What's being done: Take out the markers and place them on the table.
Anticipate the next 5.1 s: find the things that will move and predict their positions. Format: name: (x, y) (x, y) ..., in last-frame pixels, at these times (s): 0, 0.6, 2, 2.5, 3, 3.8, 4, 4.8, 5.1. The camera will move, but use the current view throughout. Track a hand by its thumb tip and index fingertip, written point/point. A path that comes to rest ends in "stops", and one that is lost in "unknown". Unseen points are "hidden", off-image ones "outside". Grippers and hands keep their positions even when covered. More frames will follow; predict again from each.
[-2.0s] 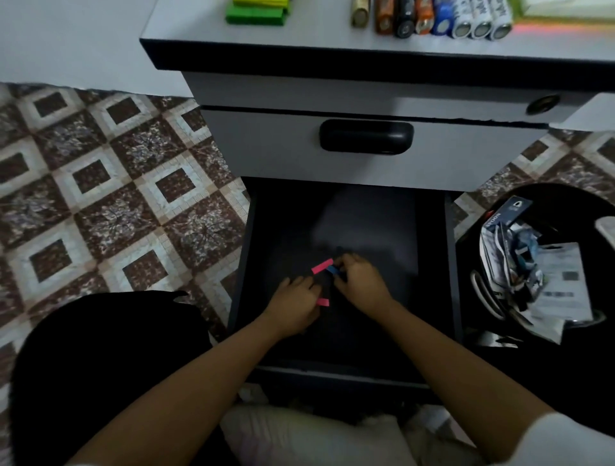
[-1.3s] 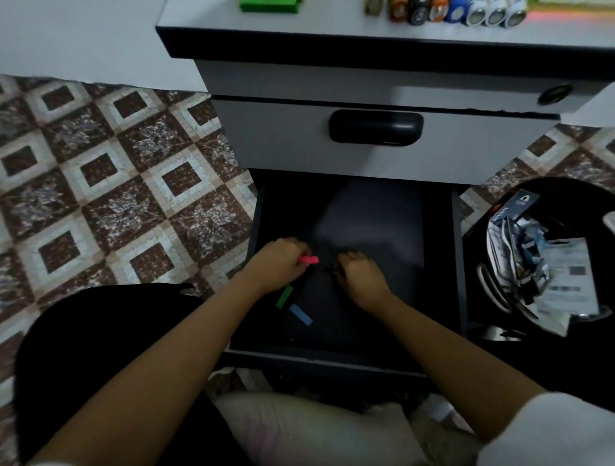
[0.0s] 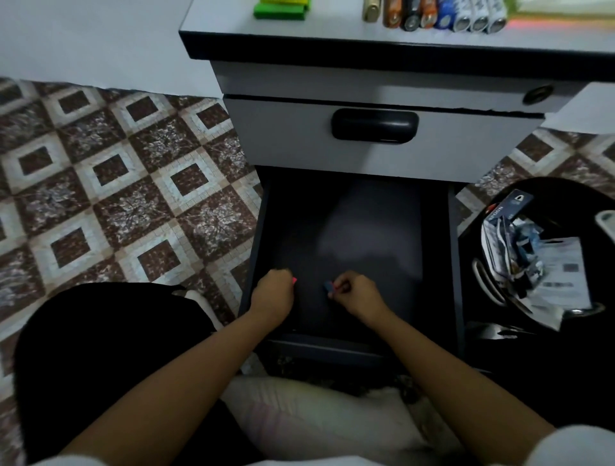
pink sticky page markers: (294, 281) (296, 282) (330, 36) (338, 13) (325, 15) (333, 17) (328, 17) (334, 11) (334, 11)
blue sticky page markers: (329, 286) (335, 279) (394, 56) outside outside outside outside outside outside
left hand: (286, 280)/(282, 284) (288, 288)/(284, 287) (326, 42)/(326, 38) (340, 6)/(332, 2) (306, 16)/(292, 7) (315, 18)/(312, 11) (319, 18)/(317, 8) (325, 4)/outside (322, 98)/(322, 84)
right hand: (329, 294)/(333, 288) (334, 288)/(339, 285) (399, 76)/(403, 51) outside outside outside outside outside (409, 71)/(403, 38)

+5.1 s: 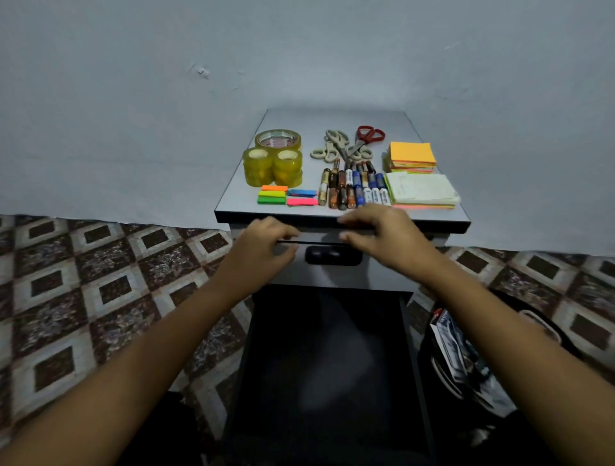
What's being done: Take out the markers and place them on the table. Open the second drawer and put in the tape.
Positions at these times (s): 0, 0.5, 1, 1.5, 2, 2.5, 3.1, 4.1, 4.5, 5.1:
empty drawer with dark interior: (329, 375) (329, 380) (329, 364) (328, 319) (329, 301) (327, 306) (327, 306) hidden hidden hidden
drawer with cardboard dividers: (332, 264) (332, 264) (332, 264) (332, 264) (332, 264) (333, 264) (333, 276) (332, 312) (327, 330) (325, 327)
left hand: (295, 246)/(296, 237) (291, 460)/(298, 412) (279, 422)/(289, 404) (282, 318)/(264, 320) (279, 303)/(277, 299) (302, 260)/(312, 261) (310, 267)/(318, 267) (296, 312)/(280, 331) (287, 371)/(273, 406) (266, 205)/(265, 199)
right hand: (339, 234)/(336, 218) (369, 463)/(357, 417) (379, 431)/(368, 403) (378, 329)/(381, 335) (370, 309)/(365, 302) (355, 265)/(346, 266) (352, 264)/(344, 268) (359, 331)/(368, 335) (362, 399)/(395, 429) (311, 215)/(309, 212)

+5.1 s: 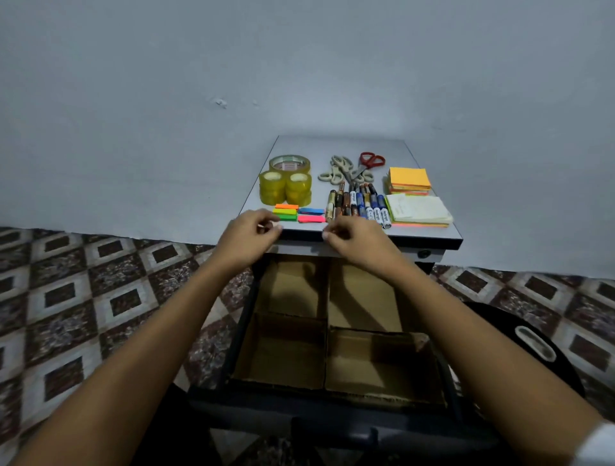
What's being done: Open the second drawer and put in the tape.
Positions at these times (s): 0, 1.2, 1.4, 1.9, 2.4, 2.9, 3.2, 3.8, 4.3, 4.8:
small yellow tape roll: (272, 180) (288, 253) (309, 296) (315, 282) (300, 280) (282, 277) stops
small yellow tape roll: (299, 181) (339, 240) (346, 282) (346, 297) (320, 281) hidden hidden hidden (311, 278) (311, 278)
small yellow tape roll: (299, 193) (299, 193) (299, 193) (299, 193) (299, 193) (299, 193) (299, 193) (299, 193) (299, 190) (307, 180)
left hand: (281, 223)/(280, 218) (301, 265)/(289, 235) (315, 307)/(311, 287) (318, 286)/(313, 283) (290, 276)/(291, 267) (265, 291)/(257, 273) (265, 289)/(257, 273) (259, 277)/(251, 261) (285, 189)/(262, 172) (283, 182)/(272, 170)
right hand: (321, 233)/(320, 230) (326, 248)/(338, 212) (335, 291)/(344, 257) (335, 304)/(346, 270) (311, 290)/(319, 258) (281, 285)/(287, 284) (294, 285)/(291, 290) (280, 279)/(283, 267) (285, 189)/(311, 185) (295, 183)/(311, 177)

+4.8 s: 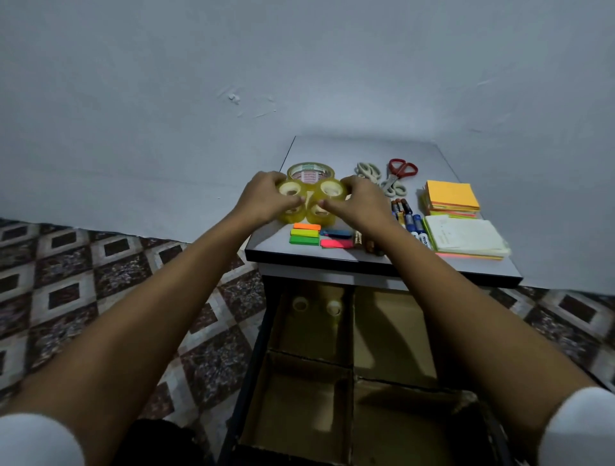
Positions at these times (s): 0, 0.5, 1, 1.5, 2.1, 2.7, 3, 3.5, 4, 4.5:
small yellow tape roll: (290, 193) (316, 310) (332, 305) (318, 303) (300, 300) stops
small yellow tape roll: (331, 193) (364, 315) (371, 328) (353, 313) hidden hidden hidden (334, 305) stops
small yellow tape roll: (321, 214) (321, 214) (321, 214) (321, 214) (321, 214) (321, 214) (321, 214) (321, 214) (318, 211) (347, 217)
left hand: (304, 197)/(290, 181) (331, 320)/(318, 287) (342, 313)/(331, 295) (324, 310)/(319, 288) (277, 325)/(268, 303) (276, 325)/(267, 303) (274, 316)/(262, 292) (292, 215)/(276, 189) (298, 215)/(285, 204) (296, 227)/(285, 207)
right hand: (318, 199)/(336, 190) (353, 330)/(369, 295) (360, 338)/(381, 308) (343, 325)/(362, 294) (295, 306)/(307, 301) (294, 307)/(305, 300) (306, 305)/(311, 288) (318, 211)/(334, 195) (310, 217)/(326, 214) (334, 225)/(350, 196)

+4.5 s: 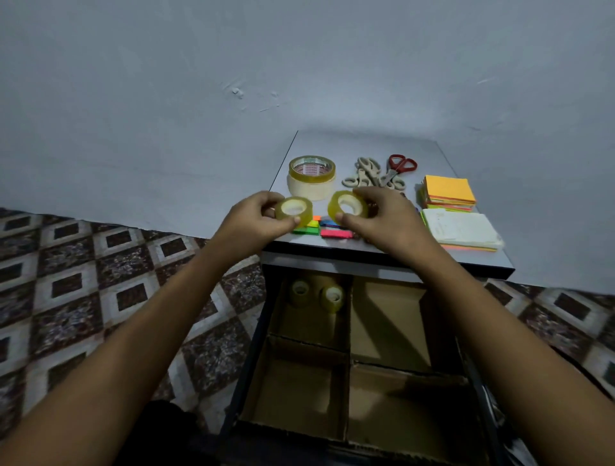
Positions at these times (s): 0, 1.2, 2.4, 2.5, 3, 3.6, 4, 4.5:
small yellow tape roll: (294, 209) hidden (300, 284) stops
small yellow tape roll: (347, 207) (356, 308) (333, 289) stops
large yellowish clear tape roll: (311, 168) (311, 168) (311, 168) (311, 168) (311, 168) (308, 167) (343, 157) (368, 163)
large cream masking tape roll: (311, 187) (311, 187) (311, 187) (311, 187) (311, 187) (311, 187) (315, 179) (314, 173)
left hand: (297, 216)/(287, 197) (332, 299)/(326, 278) (274, 312)/(266, 291) (275, 311)/(267, 290) (278, 209)/(267, 188) (283, 185)/(269, 163) (334, 181)/(304, 170) (330, 186)/(303, 171)
right hand: (334, 214)/(349, 187) (347, 315)/(361, 284) (292, 295)/(299, 281) (295, 303)/(303, 283) (321, 212)/(330, 194) (295, 178)/(319, 151) (332, 165)/(358, 136) (353, 175)/(384, 135)

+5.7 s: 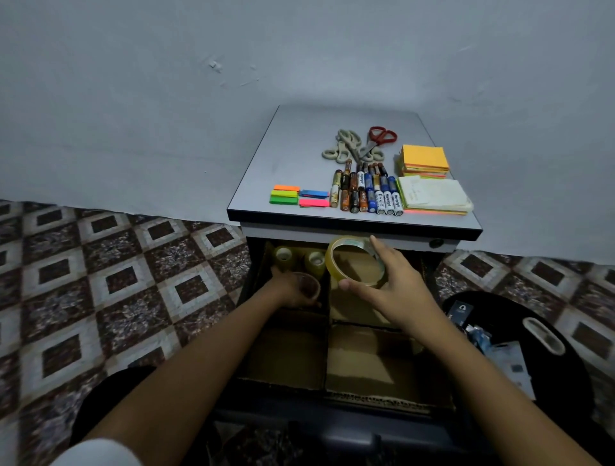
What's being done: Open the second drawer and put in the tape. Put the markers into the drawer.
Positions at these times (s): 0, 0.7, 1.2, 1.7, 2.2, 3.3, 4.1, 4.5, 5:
large yellowish clear tape roll: (357, 263) (296, 278) (290, 289) (298, 291) stops
large cream masking tape roll: (302, 288) (294, 300) stops
white battery: (381, 203) (381, 203) (381, 203) (381, 203) (381, 203) (381, 202) (374, 213) (316, 324) (315, 377)
pair of white batteries: (393, 204) (393, 204) (393, 204) (393, 204) (393, 204) (392, 203) (407, 217) (356, 295) (319, 330)
left hand: (319, 301)/(306, 280) (255, 279)/(250, 264) (258, 283)/(249, 264) (258, 287)/(249, 266) (297, 250)/(296, 230) (377, 223)/(377, 210) (374, 201)/(375, 203) (324, 304)/(321, 311) (305, 371)/(304, 378)
right hand: (340, 279)/(370, 226) (284, 296)/(298, 257) (286, 294)/(291, 262) (297, 281)/(298, 257) (379, 229)/(376, 217) (396, 239)/(394, 214) (418, 215)/(420, 202) (364, 283)/(358, 281) (323, 319)/(317, 311)

